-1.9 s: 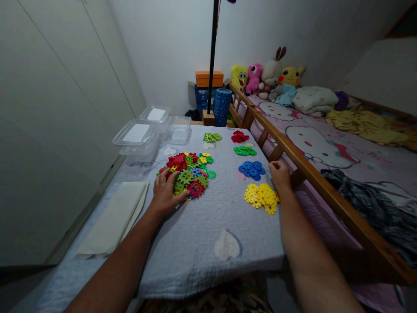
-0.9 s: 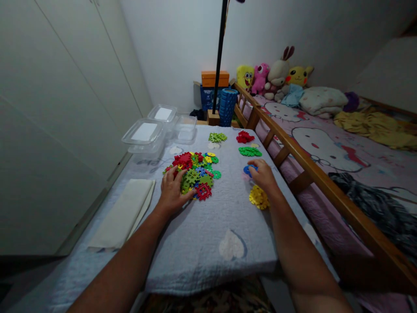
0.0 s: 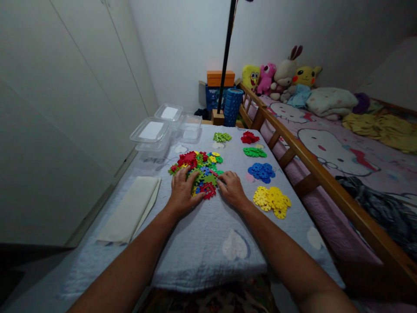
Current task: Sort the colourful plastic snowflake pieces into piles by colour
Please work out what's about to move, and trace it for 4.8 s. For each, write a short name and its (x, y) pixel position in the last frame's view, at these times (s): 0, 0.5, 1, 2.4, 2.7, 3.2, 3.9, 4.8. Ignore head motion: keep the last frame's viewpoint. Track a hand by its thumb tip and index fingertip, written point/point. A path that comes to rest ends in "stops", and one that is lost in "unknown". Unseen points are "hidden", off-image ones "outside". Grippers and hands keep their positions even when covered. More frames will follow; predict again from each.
lime green square piece: (212, 180) (214, 178) (229, 141) hidden hidden hidden hidden hidden
lime green gear piece: hidden hidden hidden hidden hidden (209, 163) (218, 162) (222, 149)
left hand: (203, 192)/(199, 174) (204, 190)/(200, 174) (197, 181)/(196, 172) (192, 176)/(190, 170) (193, 178)/(190, 170) (193, 179)/(190, 170) (193, 178)/(190, 170) (191, 176)/(187, 167)
right hand: (218, 182)/(216, 181) (219, 181)/(222, 181) (230, 142)/(232, 143) (215, 162)/(215, 161) (211, 167)/(208, 164) (212, 163)/(211, 165) (224, 159)/(223, 161) (222, 155)/(226, 148)

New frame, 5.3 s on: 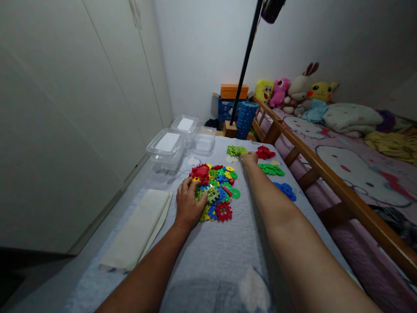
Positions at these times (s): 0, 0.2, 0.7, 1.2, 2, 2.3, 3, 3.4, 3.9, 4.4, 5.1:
yellow snowflake piece: (228, 175) (228, 175) (228, 175) (229, 174) (249, 177) (275, 208) (281, 218) (281, 218) (281, 218) (281, 218) hidden
left hand: (205, 193)/(201, 183) (205, 193)/(202, 183) (204, 193)/(201, 183) (204, 192)/(199, 182) (205, 192)/(201, 183) (205, 192)/(201, 183) (204, 193)/(199, 183) (205, 194)/(200, 185) (220, 215)/(218, 199) (225, 216)/(227, 213) (224, 211)/(222, 206)

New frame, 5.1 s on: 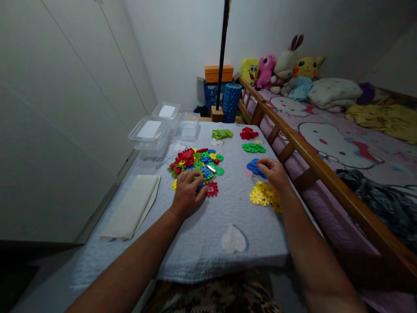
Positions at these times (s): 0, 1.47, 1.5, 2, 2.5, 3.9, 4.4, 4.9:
red square piece: (212, 189) (252, 131) (251, 131) (247, 132) (247, 132) hidden hidden hidden
small red piece: (216, 162) (216, 162) (216, 162) (216, 162) (216, 162) (258, 134) (256, 134) (254, 134)
left hand: (207, 185)/(206, 182) (190, 174)/(187, 167) stops
right hand: (257, 165)/(256, 165) (256, 133)/(256, 131) (256, 133)/(256, 131) (252, 137)/(250, 134) (225, 151)/(222, 151) (256, 138)/(257, 136) stops

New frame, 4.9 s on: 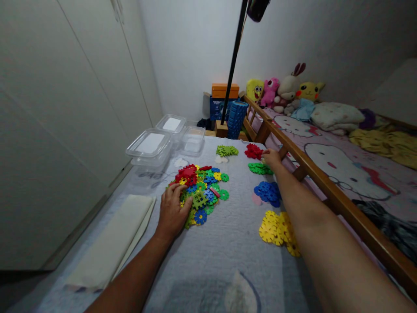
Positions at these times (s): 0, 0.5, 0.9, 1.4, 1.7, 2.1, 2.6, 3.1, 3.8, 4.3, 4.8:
green snowflake piece: (225, 177) (225, 177) (225, 178) (263, 167) (264, 168) (264, 168) (265, 170) (265, 170) hidden hidden hidden
red stick piece: (215, 192) (215, 192) (215, 192) (215, 192) (215, 192) (215, 192) (215, 193) (222, 189) (259, 155) (255, 151) (257, 151)
right hand: (262, 157)/(261, 155) (230, 174)/(226, 171) (228, 179)/(225, 176) (265, 167)/(266, 166) (266, 169)/(267, 168) (247, 173)/(245, 173) (218, 198)/(216, 190) (226, 192)/(223, 191) (255, 160)/(255, 158) (254, 156)/(252, 156) (238, 154)/(237, 150)

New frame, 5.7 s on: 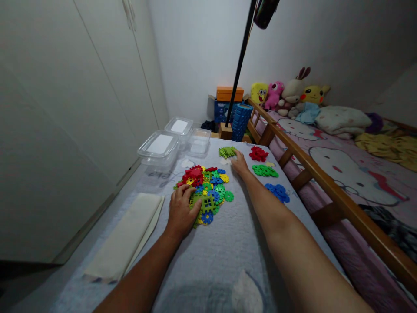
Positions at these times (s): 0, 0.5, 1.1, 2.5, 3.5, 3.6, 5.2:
green snowflake piece: (229, 197) (229, 193) (231, 196) (263, 170) (265, 174) (265, 174) hidden
left hand: (199, 199)/(197, 191) (206, 209)/(201, 193) (206, 209)/(203, 195) (206, 209)/(202, 198) (204, 203)/(200, 194) (202, 201)/(199, 193) (202, 197)/(200, 191)
right hand: (233, 161)/(232, 150) (226, 195)/(222, 188) (229, 196)/(229, 196) (266, 173)/(262, 170) (210, 211)/(211, 193) (211, 212)/(212, 195) unknown

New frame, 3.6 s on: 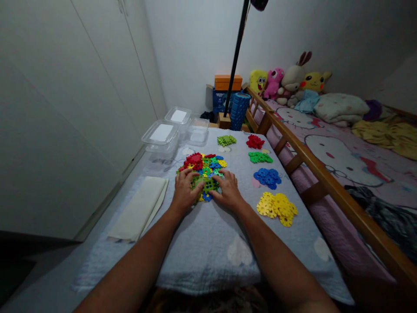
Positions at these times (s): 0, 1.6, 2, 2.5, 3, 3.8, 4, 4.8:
lime green square lattice piece: (210, 183) hidden (228, 142) stops
blue snowflake piece: hidden (215, 165) (215, 165) (215, 165) (215, 165) (215, 165) (218, 170) (231, 176)
left hand: (202, 182)/(199, 176) (201, 179)/(200, 174) (202, 180)/(200, 175) (201, 180)/(200, 174) (201, 180)/(200, 175) (203, 181)/(201, 175) (206, 186)/(203, 174) (205, 201)/(202, 177)

